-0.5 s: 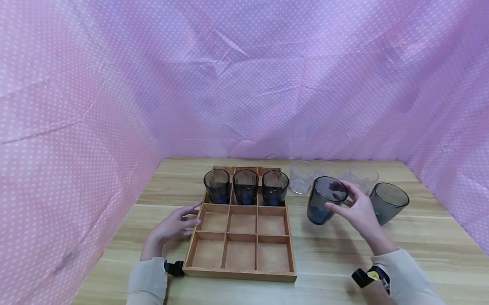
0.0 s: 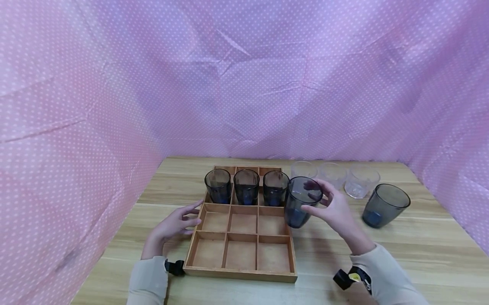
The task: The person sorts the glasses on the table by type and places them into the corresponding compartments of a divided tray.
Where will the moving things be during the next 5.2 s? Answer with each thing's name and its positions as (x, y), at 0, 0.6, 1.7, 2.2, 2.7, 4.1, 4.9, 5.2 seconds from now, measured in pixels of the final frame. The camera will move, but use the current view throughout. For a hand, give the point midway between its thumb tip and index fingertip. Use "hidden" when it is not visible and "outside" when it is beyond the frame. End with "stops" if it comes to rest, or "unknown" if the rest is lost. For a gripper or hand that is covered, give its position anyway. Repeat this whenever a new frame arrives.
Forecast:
dark gray glass: (303, 202) (273, 202) (223, 201) (215, 202) (214, 207) (213, 210) stops
right hand: (303, 194) (275, 194) (220, 192) (212, 195) (211, 200) (210, 206) (220, 206) (225, 210)

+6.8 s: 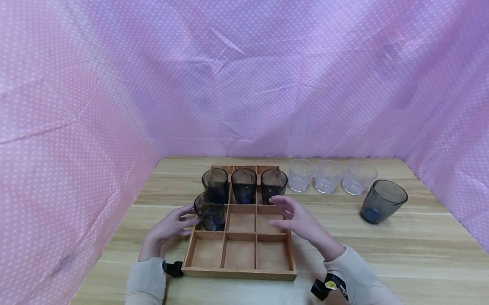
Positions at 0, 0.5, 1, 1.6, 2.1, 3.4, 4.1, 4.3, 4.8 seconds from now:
right hand: (268, 212) (279, 208) (283, 210) unknown

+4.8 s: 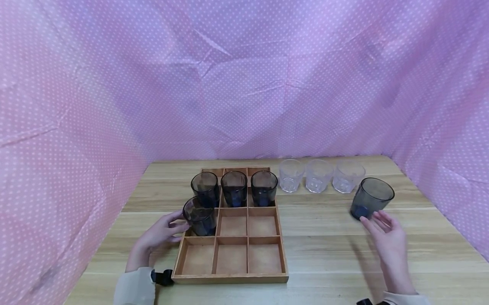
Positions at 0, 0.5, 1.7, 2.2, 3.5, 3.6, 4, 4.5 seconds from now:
dark gray glass: (371, 199) (371, 199) (370, 198) (358, 199) (287, 199) (282, 199) (260, 201) (240, 203)
right hand: (370, 215) (385, 209) (374, 193) (366, 193) (291, 190) (286, 190) (261, 192) (242, 194)

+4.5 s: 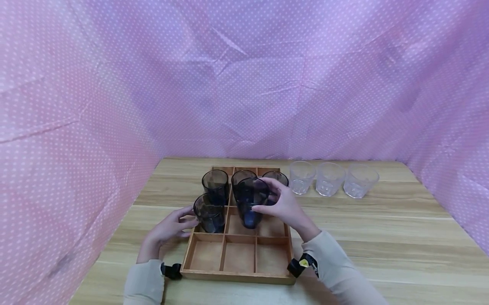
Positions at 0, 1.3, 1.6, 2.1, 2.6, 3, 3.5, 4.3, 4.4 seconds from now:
dark gray glass: (251, 202) (245, 209) (244, 211) (244, 213) stops
right hand: (253, 194) (245, 202) (244, 205) (243, 208) (243, 209) (244, 208) (261, 208) (306, 199) (308, 197)

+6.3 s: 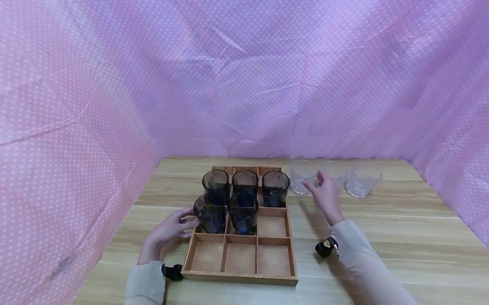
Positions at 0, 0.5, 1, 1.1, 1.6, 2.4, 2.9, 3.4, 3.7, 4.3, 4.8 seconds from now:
clear faceted glass: (303, 177) (302, 177) (300, 178) (300, 178) (298, 180) (302, 188) (307, 200) (312, 212) (310, 216) (288, 223) (262, 229)
right hand: (312, 177) (312, 177) (308, 176) (306, 176) (302, 175) (311, 184) (316, 195) (319, 207) (317, 212) (295, 221) (268, 226)

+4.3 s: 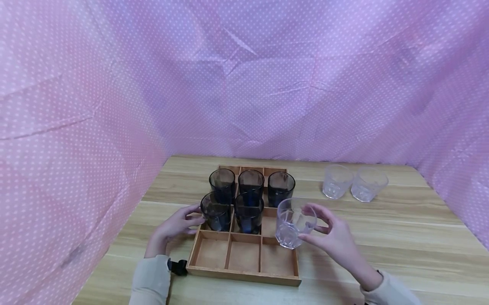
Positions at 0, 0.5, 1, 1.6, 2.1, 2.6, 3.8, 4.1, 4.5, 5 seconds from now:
clear faceted glass: (294, 223) (269, 228) (247, 234) (222, 238) (212, 242) (210, 244) (210, 249) stops
right hand: (301, 222) (274, 226) (251, 233) (225, 237) (214, 242) (212, 245) (213, 248) (221, 245) (228, 241) (231, 243)

